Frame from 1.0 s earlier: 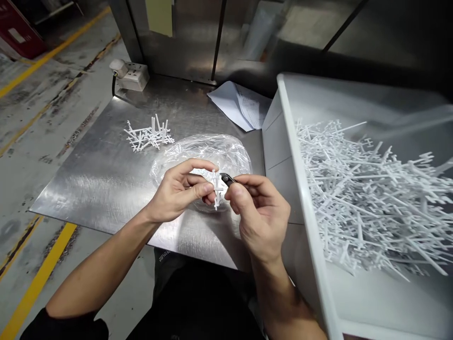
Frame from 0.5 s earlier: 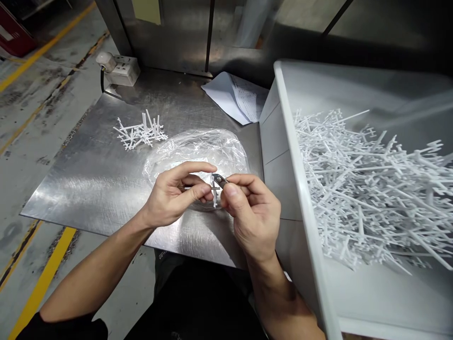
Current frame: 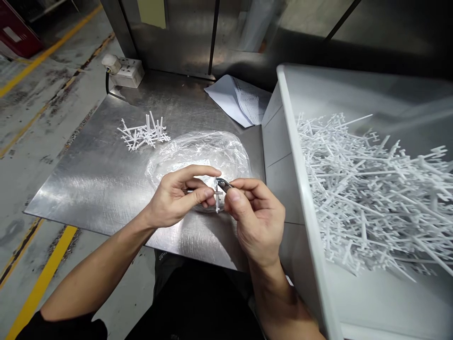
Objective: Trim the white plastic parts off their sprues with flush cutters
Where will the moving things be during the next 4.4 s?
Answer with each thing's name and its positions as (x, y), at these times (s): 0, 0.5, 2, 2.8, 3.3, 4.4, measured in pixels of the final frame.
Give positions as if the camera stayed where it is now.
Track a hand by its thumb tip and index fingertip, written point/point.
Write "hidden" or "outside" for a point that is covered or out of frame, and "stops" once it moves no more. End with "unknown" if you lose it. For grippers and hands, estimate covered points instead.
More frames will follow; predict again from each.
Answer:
small metal cutters: (225, 186) (223, 188) (226, 182) (225, 185) (223, 184) (229, 201)
right hand: (225, 187)/(229, 188) (224, 187)/(227, 189) (228, 181)/(230, 186) (226, 185)/(228, 187) (225, 180)/(226, 187) (226, 201)/(231, 200)

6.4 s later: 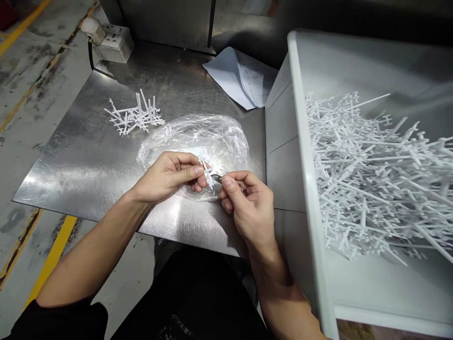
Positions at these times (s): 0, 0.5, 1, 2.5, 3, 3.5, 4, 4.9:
small metal cutters: (219, 178) (221, 188) (219, 189) (217, 175) (228, 178) (227, 179) (237, 211) (237, 222)
white plastic sprue: (207, 174) (204, 169) (205, 167) (206, 170) (205, 156) (199, 151) (134, 110) hidden
small pile of white sprues: (134, 114) (134, 114) (134, 114) (134, 114) (134, 114) (134, 114) (134, 114) (141, 123)
left hand: (213, 171)/(208, 178) (209, 167)/(209, 175) (210, 170)/(210, 180) (211, 164)/(207, 169) (212, 151)/(199, 160) (206, 144)/(196, 154) (137, 106)/(137, 114) (153, 127)/(154, 132)
right hand: (223, 173)/(224, 180) (219, 189)/(226, 184) (216, 191)/(223, 186) (218, 170)/(222, 178) (231, 173)/(234, 178) (224, 178)/(229, 178) (229, 209)/(236, 206) (234, 224)/(240, 217)

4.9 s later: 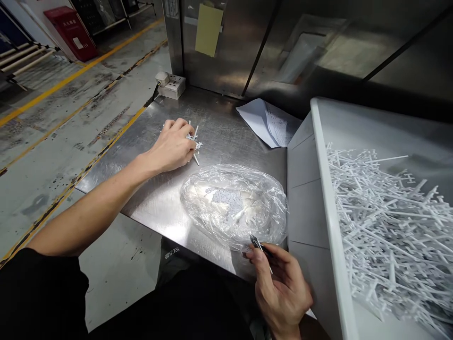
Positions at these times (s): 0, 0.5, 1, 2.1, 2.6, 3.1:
small metal cutters: (258, 248) (259, 248) (257, 248) (250, 249) (231, 246) (253, 268)
small pile of white sprues: (184, 144) (177, 140) (177, 135) (225, 151) hidden hidden
left hand: (193, 148)/(191, 152) (195, 150)/(192, 155) (196, 149)/(194, 153) (255, 195)/(281, 182) unknown
right hand: (255, 249)/(261, 244) (255, 248)/(261, 244) (255, 249)/(259, 244) (240, 251)/(248, 240) (219, 247)/(233, 246) (244, 267)/(242, 251)

